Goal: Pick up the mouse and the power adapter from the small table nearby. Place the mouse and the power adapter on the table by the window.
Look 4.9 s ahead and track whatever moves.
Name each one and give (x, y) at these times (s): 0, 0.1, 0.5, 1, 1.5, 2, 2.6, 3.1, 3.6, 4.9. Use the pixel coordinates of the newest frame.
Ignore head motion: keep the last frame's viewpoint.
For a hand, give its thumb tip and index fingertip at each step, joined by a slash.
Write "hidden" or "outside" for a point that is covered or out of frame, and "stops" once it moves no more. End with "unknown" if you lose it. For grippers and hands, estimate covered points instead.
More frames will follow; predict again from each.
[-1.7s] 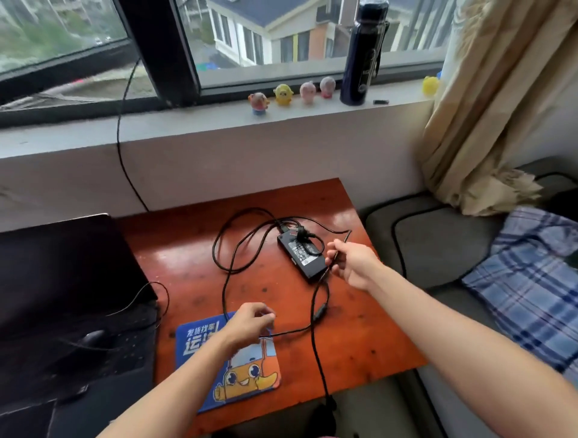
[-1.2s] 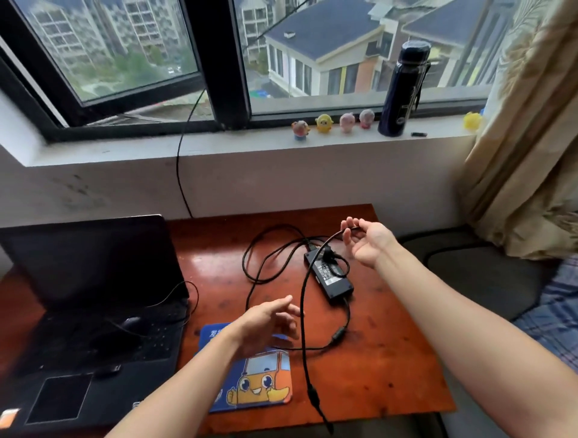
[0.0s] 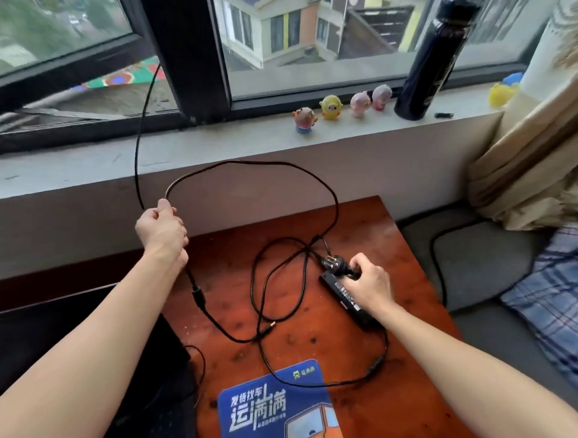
black power adapter with cables: (348, 298) (351, 293) (365, 290) (363, 291) (353, 284) (397, 237) (373, 263) (374, 251) (374, 246) (395, 264)
left hand: (160, 202)/(171, 213) (168, 215)/(175, 222) (198, 276)/(191, 267) (236, 295)/(223, 286) (276, 307)/(276, 302) (286, 333)/(282, 306) (241, 337)/(214, 341) (265, 368)/(248, 368) (321, 331)/(311, 346) (258, 322)/(254, 332)
right hand: (335, 273)/(352, 274) (357, 252)/(364, 269) (401, 180)/(405, 199) (397, 234)/(393, 241) (342, 307)/(365, 277) (401, 248)/(396, 244) (371, 248)/(352, 268) (388, 238)/(348, 256) (383, 241)/(353, 252) (349, 306)/(351, 312)

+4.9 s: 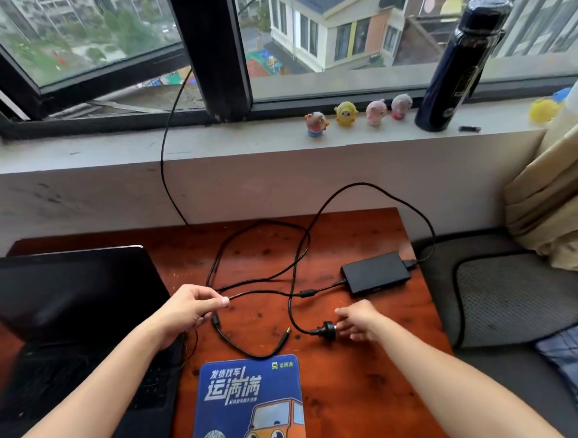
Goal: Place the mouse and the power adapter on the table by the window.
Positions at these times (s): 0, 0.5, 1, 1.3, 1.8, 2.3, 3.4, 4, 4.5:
black power adapter with cables: (376, 273) (375, 275) (382, 279) (346, 301) (321, 309) (306, 332) (334, 357) (355, 348) (208, 354)
left hand: (232, 303)/(228, 311) (204, 350)/(204, 351) (153, 228)/(139, 255) (153, 239)/(140, 259) (113, 219)/(121, 231) (77, 275)/(93, 288) (105, 355)/(121, 362) outside outside
right hand: (337, 311)/(338, 318) (279, 331)/(272, 329) (273, 257)/(290, 266) (264, 185)/(267, 198) (221, 236)/(216, 233) (347, 165)/(336, 191) (279, 162)/(275, 178) (339, 327)/(351, 345) (222, 155)/(199, 179)

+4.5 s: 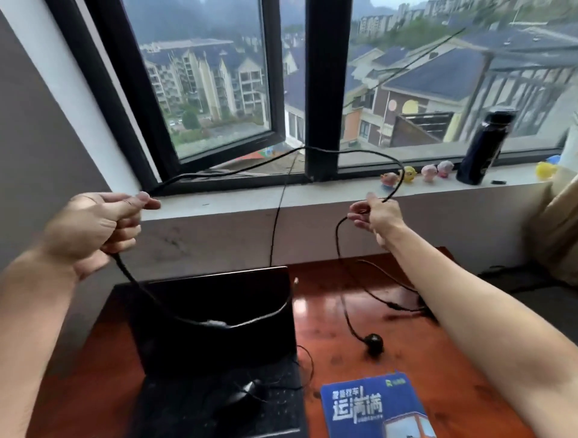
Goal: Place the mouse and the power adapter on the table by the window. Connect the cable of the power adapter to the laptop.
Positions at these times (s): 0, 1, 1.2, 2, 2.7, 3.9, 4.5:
black power adapter with cables: (424, 305) (9, 264) outside outside (75, 396) (105, 432) (85, 398)
left hand: (151, 195)/(162, 207) outside outside outside (49, 366)/(61, 350) (103, 430)/(109, 430) (114, 394)/(125, 388)
right hand: (370, 193)/(355, 209) (140, 263)/(135, 267) (99, 346)/(99, 346) (87, 392)/(90, 395) (130, 388)/(125, 396) (118, 413)/(120, 422) (131, 414)/(157, 384)

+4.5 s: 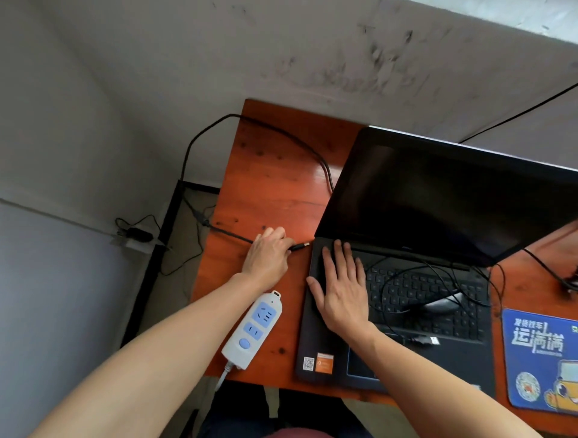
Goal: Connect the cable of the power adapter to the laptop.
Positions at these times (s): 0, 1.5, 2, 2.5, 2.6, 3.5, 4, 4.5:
black power adapter with cables: (253, 240) (260, 235) (253, 235) outside outside outside outside outside
left hand: (288, 248)/(293, 243) (296, 244)/(294, 247) (297, 247)/(300, 242) (394, 305)/(396, 298) (438, 322)/(435, 314) outside outside outside
right hand: (312, 276)/(330, 250) (312, 275)/(331, 249) (317, 277)/(330, 253) (459, 346)/(467, 338) (493, 359)/(497, 353) outside outside outside

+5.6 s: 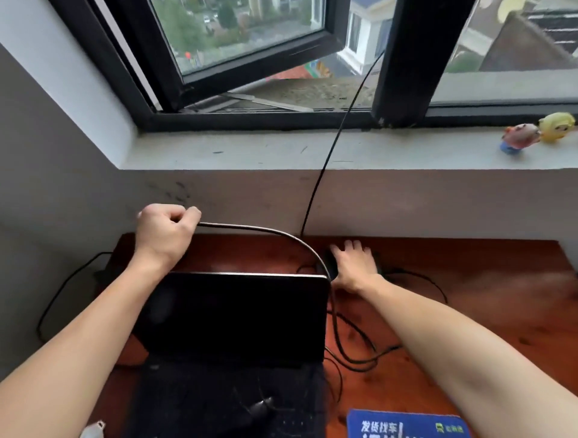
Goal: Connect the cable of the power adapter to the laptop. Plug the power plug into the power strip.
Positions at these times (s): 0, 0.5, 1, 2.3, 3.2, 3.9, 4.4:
black power adapter with cables: (348, 266) (295, 254) (305, 258) (66, 221) (29, 343) (72, 368) (99, 372)
left hand: (193, 208)/(172, 233) (177, 204)/(158, 225) (159, 137)/(146, 173) outside outside outside/(1, 431) outside
right hand: (332, 282)/(334, 250) (287, 269)/(295, 244) (341, 249)/(333, 286) (171, 227)/(184, 226) (32, 396)/(39, 382) (37, 426)/(40, 429) (72, 418)/(60, 429)

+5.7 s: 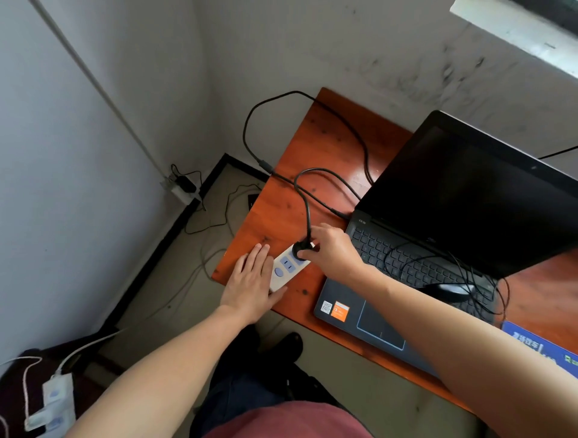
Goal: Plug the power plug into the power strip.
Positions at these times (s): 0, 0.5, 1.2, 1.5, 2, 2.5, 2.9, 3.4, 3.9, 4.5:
black power adapter with cables: (305, 212) (305, 212) (298, 214) (300, 186) stops
black wired mouse: (448, 292) (448, 292) (448, 292) (448, 292) (448, 292) (458, 291) (498, 299) outside outside outside
left hand: (286, 283)/(268, 252) (286, 286)/(269, 251) (271, 294)/(270, 255) (285, 234)/(291, 224) (410, 277)/(405, 267) (448, 299)/(439, 292) (506, 296)/(491, 297) (537, 283)/(521, 283) (547, 301)/(555, 305) outside
right hand: (300, 253)/(301, 246) (300, 256)/(302, 247) (297, 260)/(302, 247) (376, 267)/(379, 253) (473, 323)/(471, 319) (486, 306)/(487, 276) (489, 314)/(506, 274) outside (553, 383)/outside outside

